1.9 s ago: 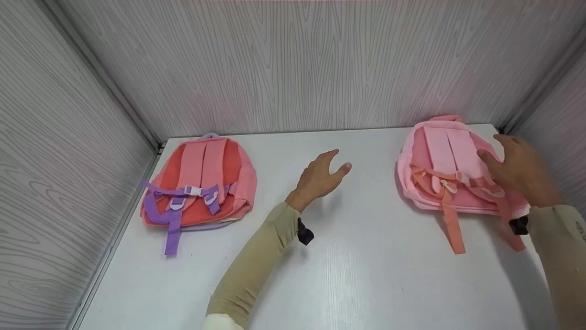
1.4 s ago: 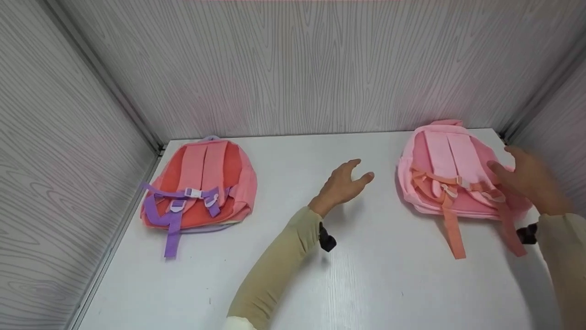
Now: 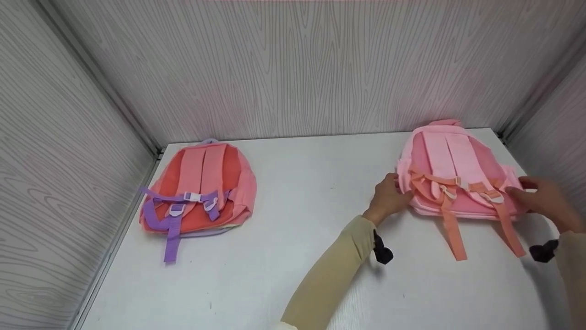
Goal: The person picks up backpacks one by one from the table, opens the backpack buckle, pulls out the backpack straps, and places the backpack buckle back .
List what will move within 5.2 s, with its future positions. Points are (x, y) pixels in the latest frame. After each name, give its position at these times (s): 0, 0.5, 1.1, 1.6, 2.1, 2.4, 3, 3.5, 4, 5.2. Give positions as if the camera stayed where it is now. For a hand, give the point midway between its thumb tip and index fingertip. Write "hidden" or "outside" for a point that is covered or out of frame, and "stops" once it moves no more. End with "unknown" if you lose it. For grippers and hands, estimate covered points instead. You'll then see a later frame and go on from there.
light pink backpack with orange straps: (456, 173) (451, 175) (440, 178) (429, 181) (414, 182) (402, 184) (385, 187) (371, 192) (355, 198) (334, 204)
left hand: (403, 180) (398, 186) (393, 193) (382, 195) (363, 200) (351, 202) (332, 204) (316, 210) (301, 216) (277, 221)
right hand: (509, 180) (502, 182) (491, 184) (479, 185) (462, 188) (448, 189) (429, 194) (415, 198) (400, 203) (388, 210)

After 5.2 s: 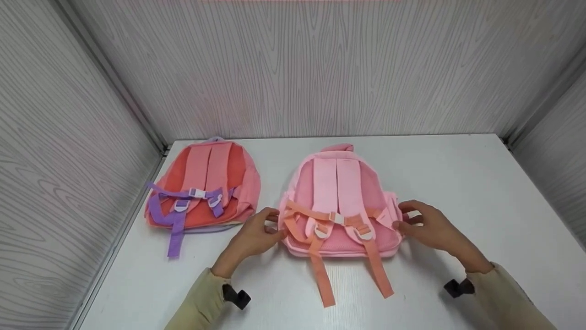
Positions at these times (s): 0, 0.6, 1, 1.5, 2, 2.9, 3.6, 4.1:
left hand: (280, 220) (289, 208) (310, 206) (326, 207) (332, 211) stops
right hand: (391, 212) (386, 203) (368, 205) (348, 209) (339, 214) stops

